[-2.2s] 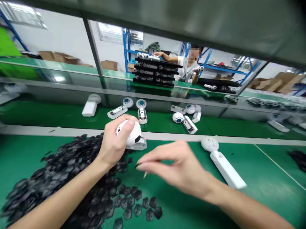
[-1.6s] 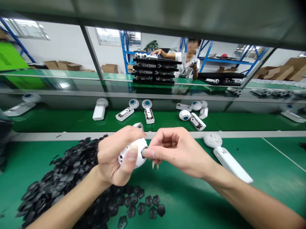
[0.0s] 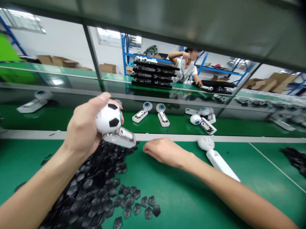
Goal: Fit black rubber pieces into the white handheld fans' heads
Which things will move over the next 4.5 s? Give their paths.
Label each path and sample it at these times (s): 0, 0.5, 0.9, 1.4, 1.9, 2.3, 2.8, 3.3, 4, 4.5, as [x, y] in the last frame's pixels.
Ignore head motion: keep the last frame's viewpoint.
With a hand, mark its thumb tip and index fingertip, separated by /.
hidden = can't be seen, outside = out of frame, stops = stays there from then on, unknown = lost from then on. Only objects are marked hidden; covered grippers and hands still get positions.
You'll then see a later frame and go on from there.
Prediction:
white handheld fan: [114, 125] [143, 145] [149, 129] [149, 119] [140, 116] [127, 104] [124, 101] [125, 108] [151, 126] [159, 135]
black pentagonal rubber piece: [114, 123] [144, 150] hidden hidden hidden hidden hidden hidden hidden hidden
black pentagonal rubber piece: hidden [174, 124] [170, 133] [158, 140] hidden hidden hidden hidden hidden hidden
black pentagonal rubber piece: hidden hidden hidden hidden hidden hidden [124, 168] [153, 139] [151, 141] hidden
left hand: [114, 94]/[122, 111] [150, 132]/[140, 145] [155, 141]/[152, 128] [158, 147]/[154, 132] [148, 128]/[142, 126] [140, 120]/[133, 110] [132, 115]/[119, 95] [128, 111]/[127, 112] [146, 130]/[139, 120] [151, 144]/[150, 127]
right hand: [148, 150]/[147, 154] [169, 126]/[173, 128] [167, 135]/[170, 133] [153, 143]/[163, 144] [158, 139]/[155, 144] [128, 168]/[125, 165] [124, 171]/[127, 168] [151, 142]/[151, 140] [147, 149]/[150, 139] [148, 157]/[150, 143]

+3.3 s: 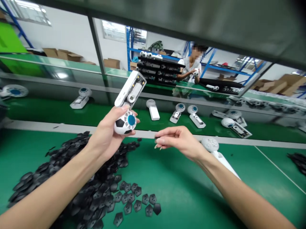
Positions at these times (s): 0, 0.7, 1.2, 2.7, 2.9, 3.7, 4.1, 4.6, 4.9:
white handheld fan: [129, 104] [155, 124] [164, 133] hidden hidden hidden hidden hidden hidden
white handheld fan: [195, 117] [195, 117] [195, 117] [195, 117] [228, 118] [134, 127] [126, 116] [133, 132] [136, 137]
black pentagonal rubber piece: hidden hidden hidden hidden hidden hidden [138, 193] [133, 188] [149, 132]
left hand: [132, 107]/[131, 107] [151, 128]/[143, 117] [155, 142]/[155, 125] [160, 131]/[156, 134] [159, 128]/[155, 135] [122, 100]/[120, 107] [118, 93]/[107, 99] [137, 113]/[127, 111] [140, 118]/[139, 115]
right hand: [155, 140]/[155, 138] [152, 148]/[154, 137] [152, 156]/[154, 141] [221, 120]/[226, 117] [215, 120]/[218, 117] [134, 164]/[136, 141] [144, 195]/[141, 196] [137, 185]/[138, 191] [146, 134]/[149, 136]

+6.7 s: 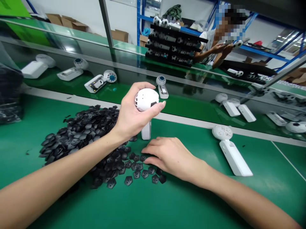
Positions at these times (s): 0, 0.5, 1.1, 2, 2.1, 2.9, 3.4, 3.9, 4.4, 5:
white handheld fan: [147, 110] [141, 115] [155, 139] [159, 147] [159, 148] [149, 110] [153, 116] [149, 113] [153, 116] [149, 109]
black pentagonal rubber piece: [153, 104] [140, 94] [150, 106] [154, 110] [155, 111] [150, 95] [160, 111] hidden hidden hidden
black pentagonal rubber piece: [144, 157] [169, 124] [163, 118] [158, 124] [159, 125] hidden hidden hidden hidden hidden
black pentagonal rubber piece: hidden hidden hidden hidden hidden [165, 177] [173, 181] [176, 161] [172, 114] hidden
left hand: [164, 104]/[154, 92] [154, 95]/[146, 89] [168, 105]/[157, 110] [172, 103]/[160, 114] [173, 105]/[160, 115] [172, 96]/[155, 90] [175, 110]/[163, 102] [161, 96]/[158, 100] [164, 100]/[161, 111] [153, 87]/[150, 96]
right hand: [144, 160]/[144, 158] [162, 131]/[161, 130] [163, 120]/[161, 118] [154, 125]/[160, 129] [153, 126]/[161, 130] [164, 147]/[171, 148] [184, 188]/[170, 191] [188, 163]/[177, 168] [172, 115]/[168, 111] [164, 136]/[160, 138]

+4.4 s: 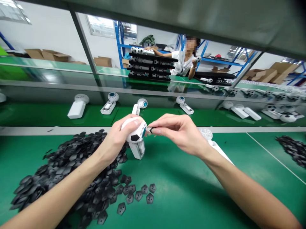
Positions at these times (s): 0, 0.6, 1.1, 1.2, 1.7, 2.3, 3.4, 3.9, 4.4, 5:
white handheld fan: [136, 135] [130, 131] [132, 133] [130, 134] [137, 144] [135, 154] hidden hidden hidden [139, 111]
black pentagonal rubber piece: [152, 130] hidden hidden hidden [150, 144] hidden hidden hidden hidden hidden
left hand: [142, 120]/[144, 129] [131, 112]/[132, 118] [132, 121]/[135, 122] [133, 120]/[134, 122] [140, 142]/[145, 132] [143, 153]/[150, 151] unknown
right hand: [151, 131]/[147, 129] [154, 151]/[151, 153] [152, 156]/[157, 150] [152, 157]/[159, 151] [146, 157]/[153, 142] [150, 172]/[157, 150] [148, 197]/[158, 208] [156, 171]/[154, 176] [170, 154]/[169, 155] [143, 136]/[155, 136]

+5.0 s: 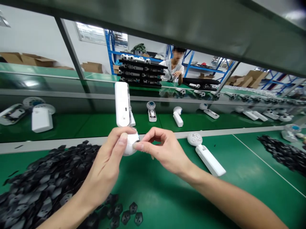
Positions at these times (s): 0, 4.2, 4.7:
white handheld fan: [125, 121] [207, 116] [207, 116]
white handheld fan: [178, 116] hidden [180, 106]
left hand: [127, 135]/[134, 134] [119, 122]/[128, 128] [132, 125]/[135, 128]
right hand: [127, 149]/[142, 147] [205, 112]/[209, 111] [187, 112]/[188, 109]

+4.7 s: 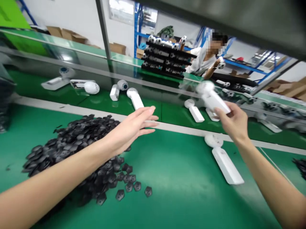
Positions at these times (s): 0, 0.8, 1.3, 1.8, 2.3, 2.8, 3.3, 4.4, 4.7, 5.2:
white handheld fan: [212, 99] [144, 122] [143, 124] [148, 126] [147, 128] [143, 125] [142, 127] [152, 147] [152, 146] [148, 143]
black pentagonal rubber piece: [148, 191] [150, 154] [151, 130] [159, 123] hidden hidden hidden hidden hidden hidden
black pentagonal rubber piece: hidden hidden hidden hidden hidden [134, 189] hidden [150, 131] [149, 135] hidden
left hand: [159, 106]/[157, 111] [158, 117]/[147, 103] [153, 107]/[148, 107] [157, 109]/[153, 110] [164, 124]/[153, 111] [161, 120]/[152, 109] [159, 120]/[152, 111] [161, 112]/[151, 117] [163, 112]/[152, 117] [160, 117]/[148, 118]
right hand: [213, 108]/[214, 105] [152, 194]/[150, 192] [149, 135]/[145, 139] [153, 127]/[158, 125] [155, 126]/[153, 127] [143, 178]/[142, 184] [136, 179]/[139, 188] [149, 132]/[149, 132] [149, 134]/[148, 137] [141, 141]/[158, 135]

